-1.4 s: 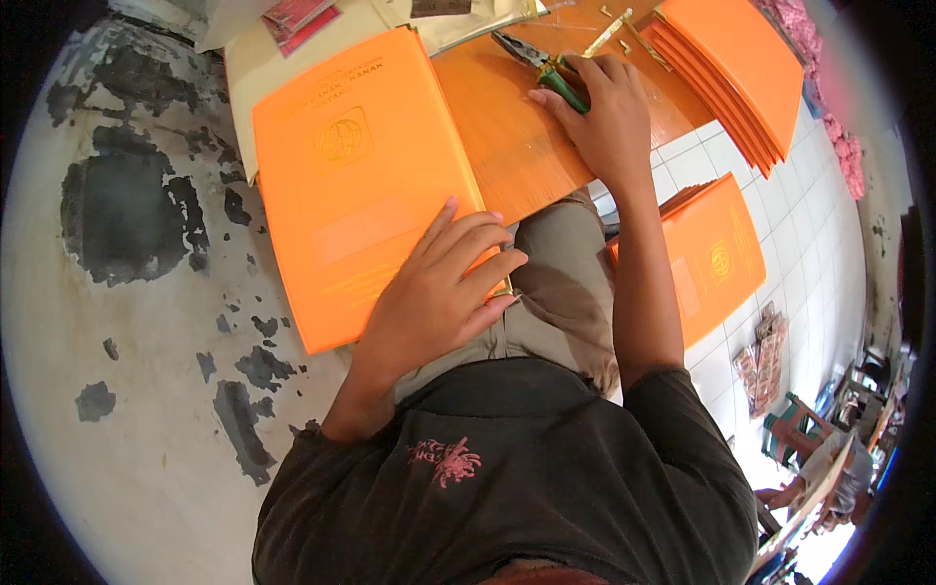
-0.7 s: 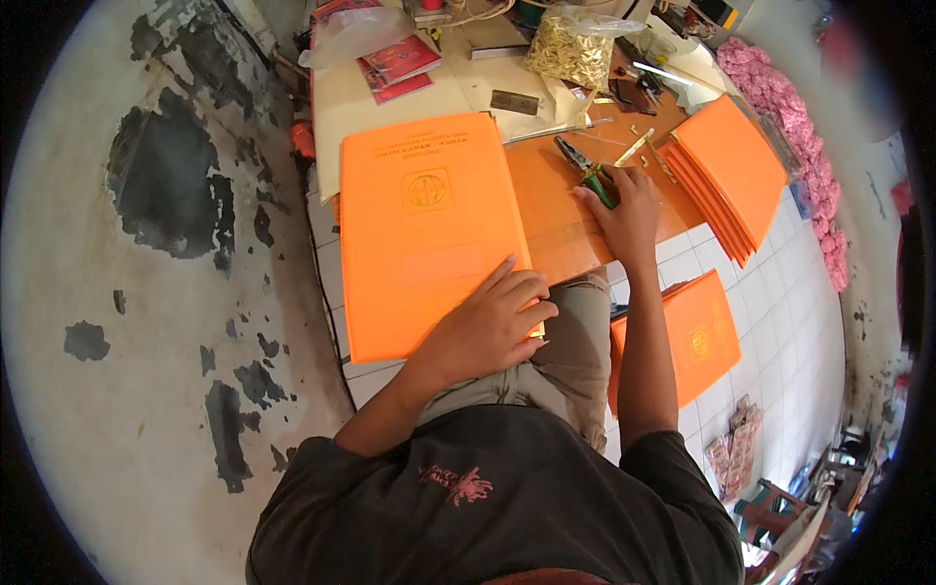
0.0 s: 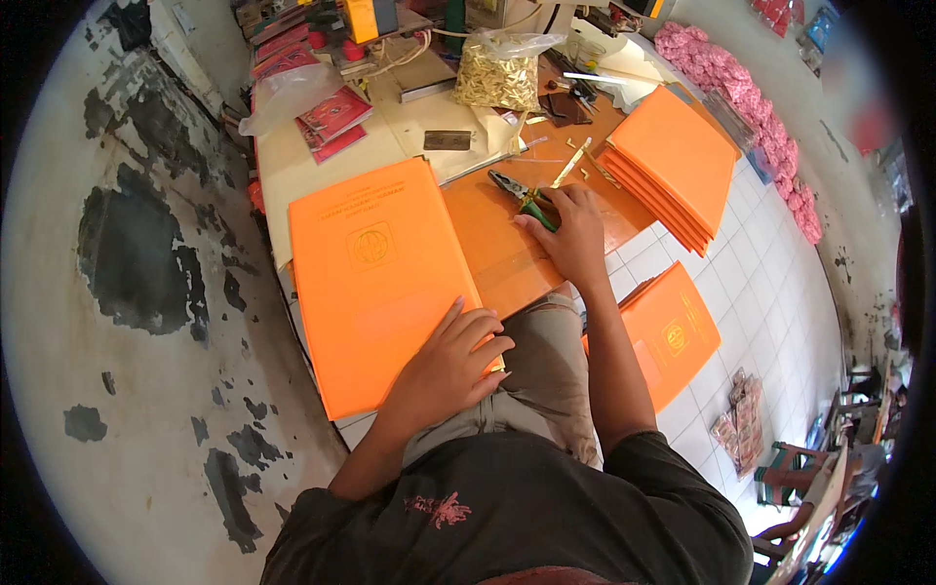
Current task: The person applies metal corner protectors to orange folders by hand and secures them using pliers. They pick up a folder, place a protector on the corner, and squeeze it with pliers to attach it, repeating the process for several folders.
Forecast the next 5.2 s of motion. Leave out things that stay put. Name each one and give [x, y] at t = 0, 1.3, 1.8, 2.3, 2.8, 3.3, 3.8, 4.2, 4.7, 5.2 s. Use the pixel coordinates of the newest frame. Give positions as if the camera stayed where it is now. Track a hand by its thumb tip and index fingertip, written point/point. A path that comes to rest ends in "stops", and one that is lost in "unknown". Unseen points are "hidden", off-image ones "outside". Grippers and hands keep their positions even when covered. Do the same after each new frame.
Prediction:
orange folder with gold corners: [385, 287] [385, 287] [385, 287] [385, 287] [385, 287] [385, 287] [385, 287] [387, 291] [405, 277] [468, 192]
left hand: [502, 380]/[509, 346] [501, 385]/[502, 362] [500, 384]/[500, 361] [501, 384]/[501, 360] [501, 384]/[502, 360] [500, 382]/[512, 356] [386, 339]/[379, 320] [310, 323]/[295, 304] [330, 334]/[321, 312] [366, 329]/[356, 302]
right hand: [523, 219]/[546, 193] [523, 222]/[546, 195] [522, 222]/[545, 195] [529, 216]/[552, 191] [540, 207]/[561, 190] [554, 198]/[569, 184] [576, 295]/[582, 280] [486, 360]/[461, 350] [499, 323]/[486, 312] [564, 227]/[557, 209]

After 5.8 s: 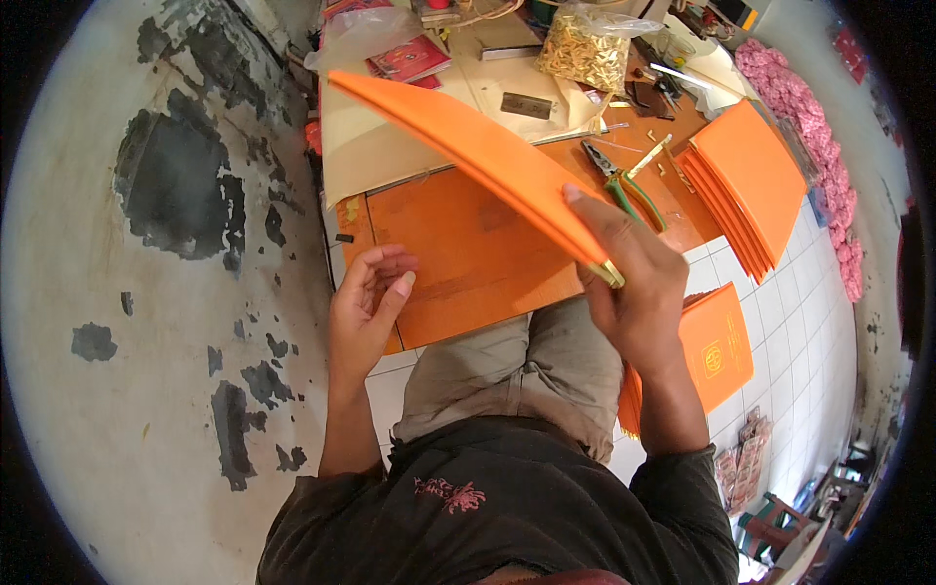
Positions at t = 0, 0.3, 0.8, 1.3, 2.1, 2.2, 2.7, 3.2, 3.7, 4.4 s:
orange folder with gold corners: [486, 158] [478, 194] [476, 203] [488, 194] [503, 207] [509, 208] [507, 204] [506, 207] stops
green-handled pliers: [619, 181] [619, 181] [619, 181] [619, 181] [619, 181] [619, 181] [630, 168] [629, 166] [688, 206] [632, 356]
left hand: [409, 278]/[402, 248] [376, 261]/[360, 230] [338, 240]/[310, 186] [346, 235]/[328, 186] [486, 296]/[488, 246] [519, 329]/[522, 272] [560, 345]/[564, 285] [562, 338]/[565, 284] [564, 336]/[564, 286] [548, 344]/[568, 285]
right hand: [584, 253]/[578, 197] [548, 287]/[531, 252] [535, 313]/[510, 284] [559, 302]/[523, 272] [589, 310]/[585, 254] [616, 295]/[619, 240] [641, 193]/[650, 160] [639, 187]/[646, 151] [683, 234]/[694, 197] [610, 384]/[599, 375]

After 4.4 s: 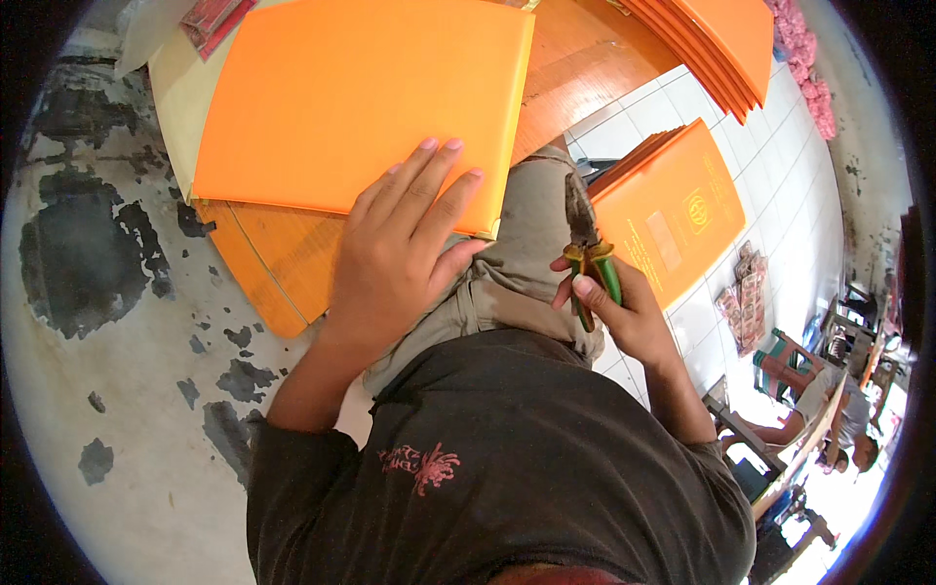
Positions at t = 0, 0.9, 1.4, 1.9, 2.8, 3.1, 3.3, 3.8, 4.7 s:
green-handled pliers: [589, 254] [557, 299] [558, 297] [560, 293] [560, 289] [560, 289] [560, 289] [563, 288] [568, 274]
left hand: [478, 253]/[475, 173] [470, 243]/[499, 210] [477, 236]/[507, 214] [480, 235]/[506, 214] [479, 233]/[506, 214] [478, 234]/[506, 217] [480, 237]/[507, 218] [480, 236]/[505, 218] [478, 234]/[509, 208]
right hand: [574, 280]/[559, 267] [549, 334]/[545, 317] [552, 333]/[551, 310] [557, 328]/[555, 282] [557, 327]/[565, 297] [558, 325]/[566, 302] [559, 325]/[567, 305] [560, 330]/[561, 293] [569, 315]/[566, 278]

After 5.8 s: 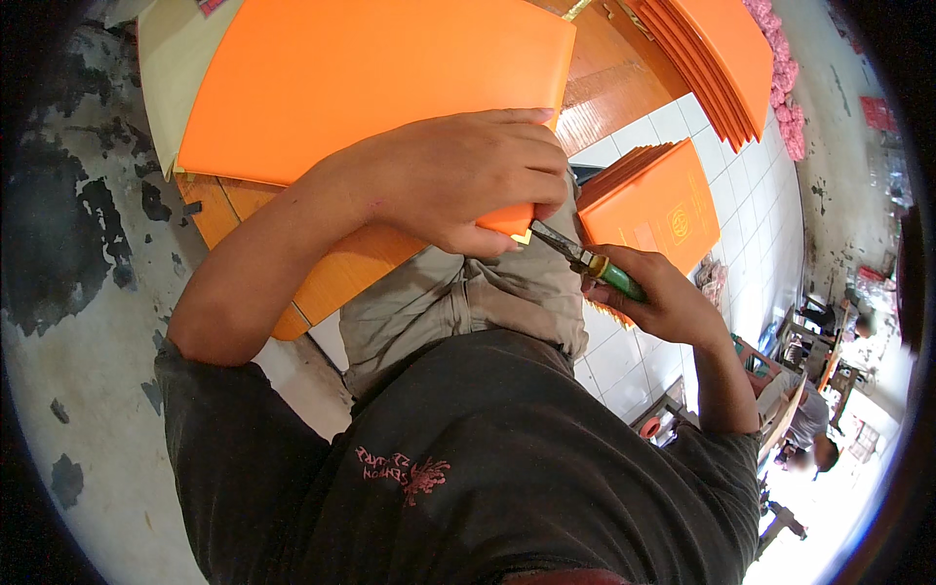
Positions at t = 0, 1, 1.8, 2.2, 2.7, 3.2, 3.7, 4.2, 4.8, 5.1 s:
green-handled pliers: [594, 265] [595, 263] [595, 261] [596, 259] [593, 261] [594, 260] [585, 282] [560, 301] [549, 306] [552, 305]
right hand: [590, 295]/[582, 263] [595, 294]/[584, 258] [592, 289]/[596, 270] [586, 286]/[594, 271] [583, 284]/[591, 274] [586, 283]/[593, 271] [575, 309]/[577, 290] [542, 328]/[543, 311] [530, 332]/[528, 319] [531, 328]/[524, 314]

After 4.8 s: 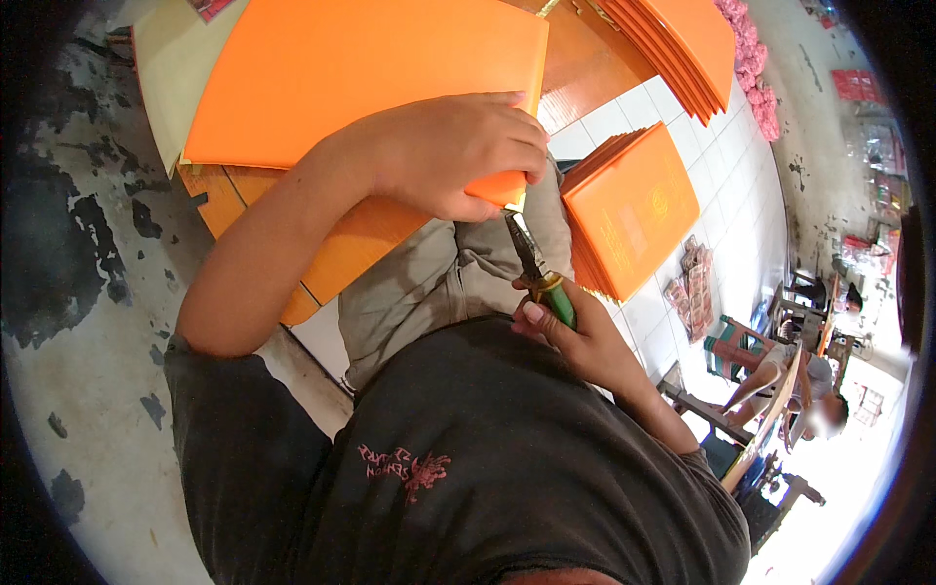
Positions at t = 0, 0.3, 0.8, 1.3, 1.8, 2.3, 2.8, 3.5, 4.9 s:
orange folder with gold corners: [371, 73] [372, 76] [368, 82] [363, 82] [365, 85] [368, 87] stops
green-handled pliers: [544, 282] [547, 279] [550, 278] [566, 272] [575, 269] [570, 272] [578, 264] [575, 271] [557, 278]
right hand: [529, 307]/[525, 298] [530, 302]/[521, 293] [530, 301]/[520, 294] [549, 299]/[539, 290] [557, 294]/[555, 284] [550, 297]/[547, 291] [555, 289]/[558, 271] [551, 297]/[551, 290] [537, 301]/[526, 288]

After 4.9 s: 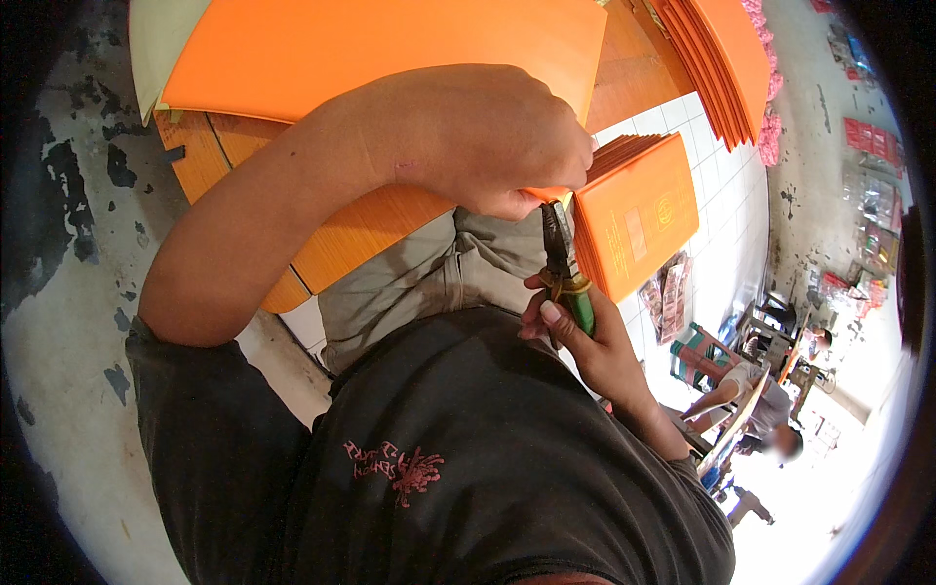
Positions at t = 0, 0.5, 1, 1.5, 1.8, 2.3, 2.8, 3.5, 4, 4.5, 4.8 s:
green-handled pliers: [567, 279] [565, 281] [565, 280] [558, 288] [572, 282] [589, 260] [596, 251] stops
left hand: [518, 196]/[550, 177] [516, 198]/[554, 179] [514, 196]/[549, 178] [510, 202]/[555, 181] [516, 209]/[561, 179] [527, 209]/[567, 178] [522, 208]/[565, 180] [526, 212]/[558, 183] [525, 214]/[554, 183] stops
right hand: [545, 303]/[531, 285] [541, 305]/[535, 296] [539, 302]/[536, 300] [536, 314]/[528, 291] [551, 308]/[542, 285] [573, 287]/[566, 266] [584, 277]/[579, 254] [586, 265]/[588, 243] stops

